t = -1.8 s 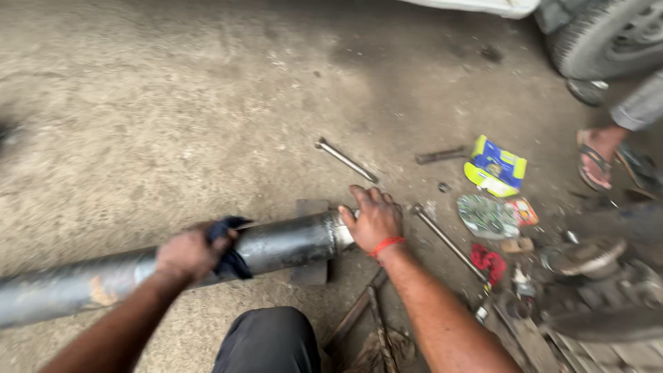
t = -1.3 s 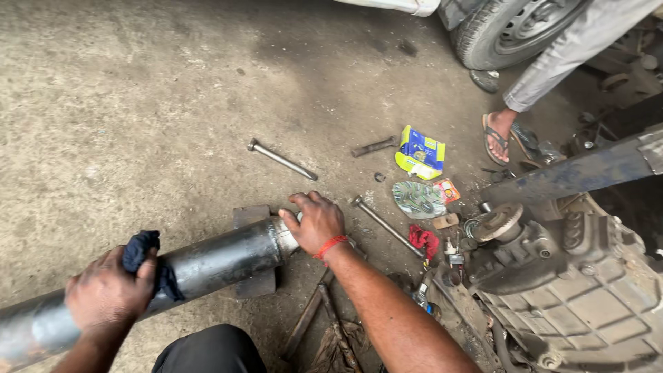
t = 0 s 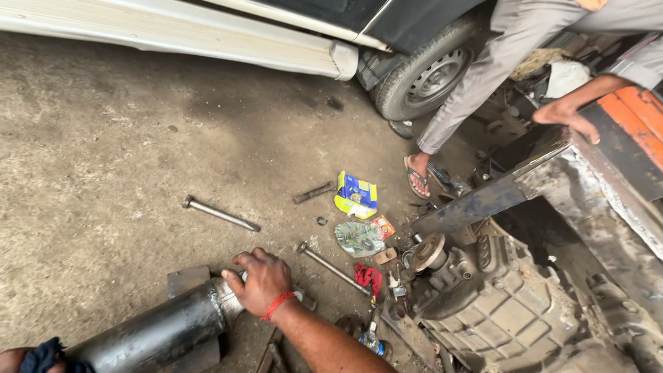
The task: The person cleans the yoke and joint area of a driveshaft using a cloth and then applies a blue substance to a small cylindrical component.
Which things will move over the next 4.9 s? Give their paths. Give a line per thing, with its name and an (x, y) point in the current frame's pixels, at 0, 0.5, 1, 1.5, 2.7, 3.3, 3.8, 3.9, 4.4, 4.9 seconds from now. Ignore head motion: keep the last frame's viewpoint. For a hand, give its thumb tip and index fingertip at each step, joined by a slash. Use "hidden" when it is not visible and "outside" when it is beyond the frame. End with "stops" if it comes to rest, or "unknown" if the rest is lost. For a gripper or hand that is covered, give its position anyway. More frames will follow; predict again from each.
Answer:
dark blue cloth: (47, 357) (50, 368) (69, 361) (116, 350) hidden hidden (245, 255) (259, 244) (269, 342) (240, 366)
long steel driveshaft with yoke: (145, 338) (133, 345) (123, 353) outside (178, 326) (178, 331) outside outside outside outside
left hand: (67, 348)/(49, 348) (56, 356)/(40, 363) (66, 363)/(39, 364) (145, 332)/(89, 327) (83, 339)/(78, 337) (77, 355)/(67, 353) (67, 365)/(55, 372) (67, 367)/outside (70, 370)/outside outside
right hand: (225, 275)/(237, 264) (224, 273)/(238, 261) (230, 271)/(242, 261) (212, 323)/(221, 259) outside/(103, 338) outside/(114, 326) (233, 231)/(235, 224) (243, 219)/(251, 208) (272, 316)/(276, 301) (240, 372)/(240, 307)

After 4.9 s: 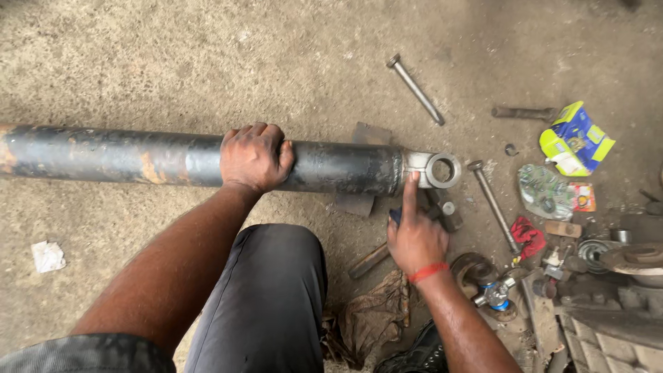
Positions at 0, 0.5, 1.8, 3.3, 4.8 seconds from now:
dark blue cloth: (396, 218) (407, 218) (391, 144) (381, 206) (387, 202)
long steel driveshaft with yoke: (218, 161) (216, 162) (213, 161) (245, 152) (240, 152)
right hand: (390, 222)/(423, 172) (400, 212)/(406, 199) (398, 152)/(408, 147) (392, 205)/(397, 201) (389, 207)/(394, 198)

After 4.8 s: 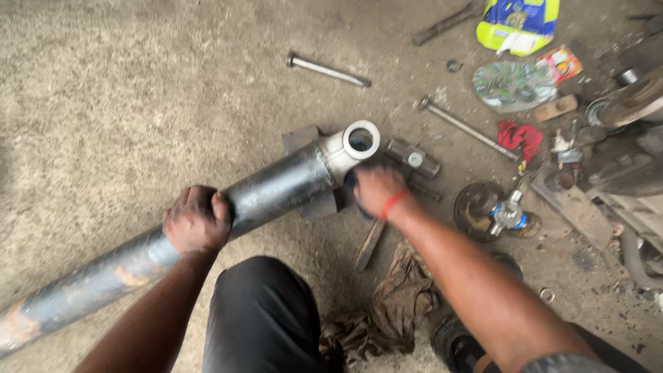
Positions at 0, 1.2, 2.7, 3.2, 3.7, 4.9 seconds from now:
dark blue cloth: (354, 186) (370, 171) (353, 191) (347, 190) (345, 190) (350, 190)
long steel driveshaft with yoke: (186, 233) (180, 236) (169, 234) (175, 234) (174, 236) (173, 243)
right hand: (358, 190)/(360, 178) (383, 164)/(382, 161) (355, 165)/(354, 158) (352, 164)/(354, 160) (352, 164)/(357, 161) (374, 152)/(362, 150)

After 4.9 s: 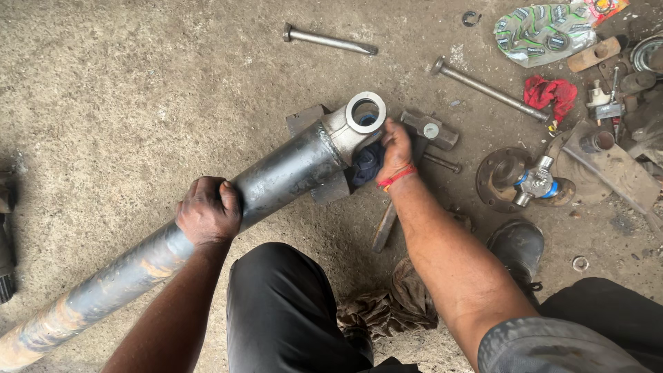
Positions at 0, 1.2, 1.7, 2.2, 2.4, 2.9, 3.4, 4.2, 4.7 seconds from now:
dark blue cloth: (366, 164) (480, 102) (521, 28) outside outside (537, 25) (532, 14) hidden hidden
long steel driveshaft with yoke: (197, 228) (197, 217) (182, 219) (169, 242) (176, 239) (171, 249) stops
left hand: (226, 183)/(223, 184) (229, 175)/(225, 178) (222, 168)/(217, 169) (230, 175)/(209, 173) (280, 191)/(217, 171) (301, 201)/(228, 166) (297, 211)/(233, 170) (299, 209)/(242, 177) (286, 211)/(219, 176)
right hand: (389, 120)/(376, 119) (472, 67)/(474, 60) unknown

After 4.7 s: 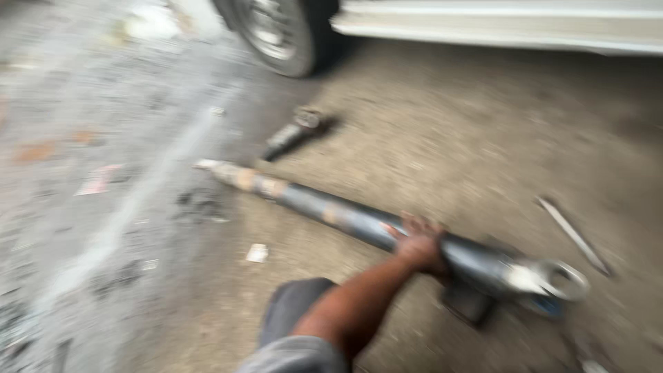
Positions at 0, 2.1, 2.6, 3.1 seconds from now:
left hand: (449, 283)/(440, 225) (442, 284)/(444, 236) (455, 275)/(455, 229) (454, 273)/(466, 231)

